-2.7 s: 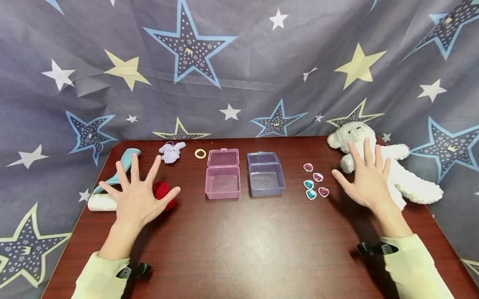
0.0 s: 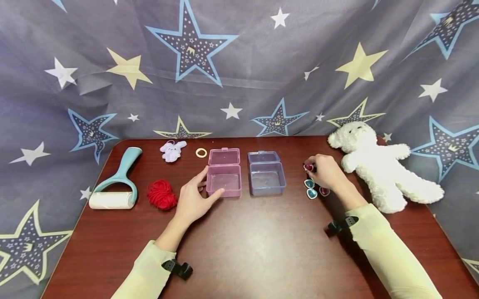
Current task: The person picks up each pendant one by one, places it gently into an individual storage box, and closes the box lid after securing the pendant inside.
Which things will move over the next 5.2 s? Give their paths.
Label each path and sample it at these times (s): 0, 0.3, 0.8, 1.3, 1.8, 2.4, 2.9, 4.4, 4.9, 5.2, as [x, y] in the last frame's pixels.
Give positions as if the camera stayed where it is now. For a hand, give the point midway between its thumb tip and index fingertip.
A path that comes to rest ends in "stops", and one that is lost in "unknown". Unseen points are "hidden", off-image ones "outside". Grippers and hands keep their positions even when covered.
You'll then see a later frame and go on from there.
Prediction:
pink heart pendant: [309, 167] [309, 166] [305, 160] [295, 154] [278, 147] [253, 146] [233, 155] [217, 178] stops
right hand: [302, 167] [301, 166] [297, 160] [288, 154] [271, 147] [245, 147] [225, 154] [213, 182] stops

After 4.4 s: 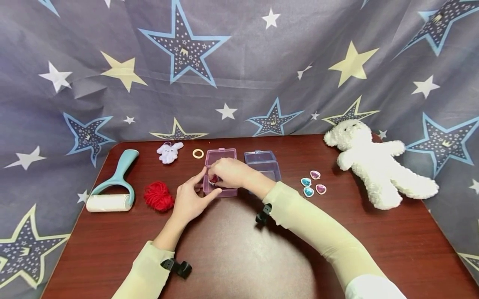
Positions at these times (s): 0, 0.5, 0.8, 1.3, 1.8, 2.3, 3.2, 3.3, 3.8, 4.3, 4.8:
right hand: [210, 182] [211, 184] [211, 185] [210, 184] [210, 184] [210, 184] [226, 156] [230, 154] [256, 146] [283, 148] [295, 160]

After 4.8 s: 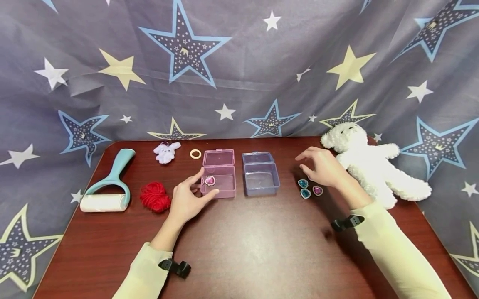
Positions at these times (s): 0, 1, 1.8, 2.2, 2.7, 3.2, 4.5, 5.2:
pink heart pendant: [313, 176] [312, 175] [311, 174] [310, 169] [302, 161] [288, 154] [249, 158] [229, 169]
right hand: [293, 162] [302, 174] [303, 175] [300, 169] [293, 162] [280, 155] [241, 160] [221, 170]

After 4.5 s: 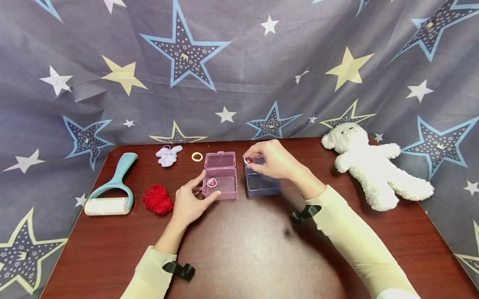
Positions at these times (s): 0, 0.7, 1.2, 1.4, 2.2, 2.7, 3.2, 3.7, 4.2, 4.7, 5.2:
pink heart pendant: [249, 159] [229, 170] [222, 179] [222, 180] [220, 186] [220, 187] [220, 188] [220, 189] [220, 190] stops
right hand: [241, 161] [222, 172] [215, 181] [214, 183] [213, 189] [215, 193] [215, 194] [214, 195] [213, 194] [213, 177] [227, 157]

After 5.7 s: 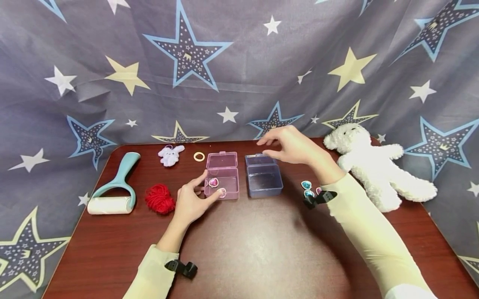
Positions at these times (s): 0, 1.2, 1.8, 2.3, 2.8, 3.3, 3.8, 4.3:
pink heart pendant: [320, 191] [320, 191] [320, 191] [321, 191] [320, 192] [320, 192] [317, 183] [296, 167]
right hand: [256, 148] [310, 172] [313, 185] [313, 192] [312, 192] [312, 194] [309, 186] [289, 169]

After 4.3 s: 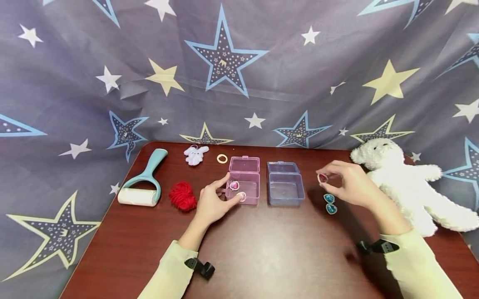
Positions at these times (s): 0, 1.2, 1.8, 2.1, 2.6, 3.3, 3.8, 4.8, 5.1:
pink heart pendant: [323, 178] [260, 164] [252, 171] [250, 174] [249, 179] [247, 183] [246, 186] hidden hidden
right hand: [313, 179] [251, 165] [244, 171] [242, 175] [241, 180] [240, 185] stops

